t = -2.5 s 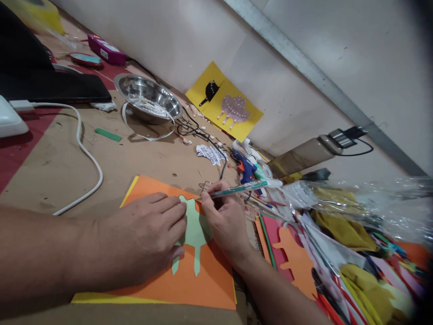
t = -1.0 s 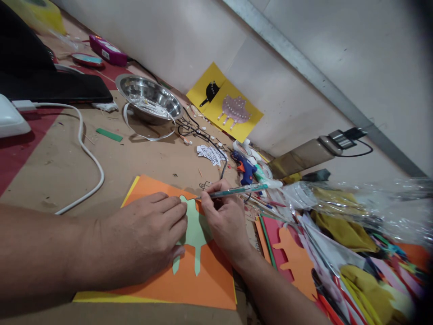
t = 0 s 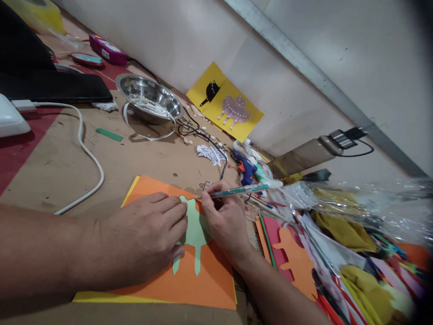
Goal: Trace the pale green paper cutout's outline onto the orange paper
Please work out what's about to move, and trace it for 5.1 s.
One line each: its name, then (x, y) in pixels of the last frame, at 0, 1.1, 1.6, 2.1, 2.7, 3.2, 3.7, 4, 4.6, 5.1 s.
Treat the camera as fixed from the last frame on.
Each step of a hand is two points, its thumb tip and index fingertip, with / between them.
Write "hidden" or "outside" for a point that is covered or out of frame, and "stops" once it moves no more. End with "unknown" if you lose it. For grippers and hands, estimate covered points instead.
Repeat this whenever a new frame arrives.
right hand: (205, 192)/(206, 200) (205, 193)/(207, 201) (205, 191)/(207, 200) (205, 193)/(208, 201) (204, 194)/(208, 203) (205, 190)/(207, 197) (201, 192)/(203, 201) (200, 193)/(202, 202) (199, 194)/(200, 203) (196, 194)/(196, 201)

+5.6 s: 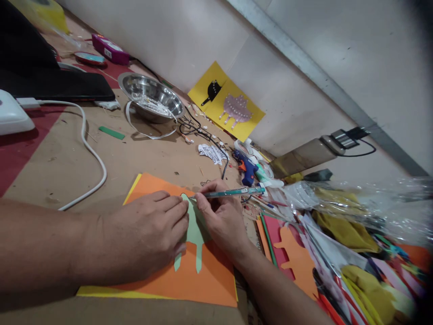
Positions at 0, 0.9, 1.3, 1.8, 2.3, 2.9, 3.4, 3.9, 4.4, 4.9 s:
teal pencil: (228, 192) (229, 192) (245, 189) (247, 203) (240, 202) stops
left hand: (188, 239)/(182, 226) (188, 238)/(183, 226) (187, 247)/(181, 228) (190, 251)/(187, 222) (190, 254)/(188, 225) (191, 250)/(191, 223) stops
right hand: (198, 193)/(199, 201) (199, 193)/(201, 202) (209, 186)/(212, 192) (214, 198)/(216, 207) (209, 199)/(210, 206) (207, 198)/(208, 205) (208, 200)/(209, 208) (207, 199)/(209, 207) (206, 199)/(208, 205) (207, 201)/(209, 208)

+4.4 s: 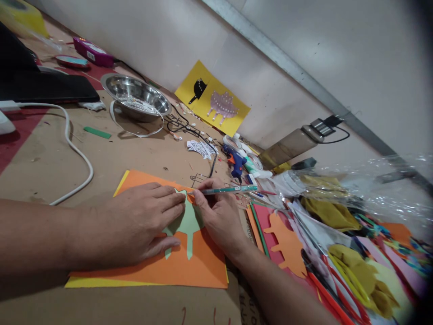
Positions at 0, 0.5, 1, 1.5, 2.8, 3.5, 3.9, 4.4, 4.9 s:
left hand: (182, 239)/(181, 216) (182, 238)/(182, 215) (181, 239)/(182, 216) (181, 240)/(182, 215) (178, 241)/(181, 220) (183, 253)/(177, 229) (185, 254)/(175, 231) (184, 257)/(178, 229) (184, 252)/(176, 234)

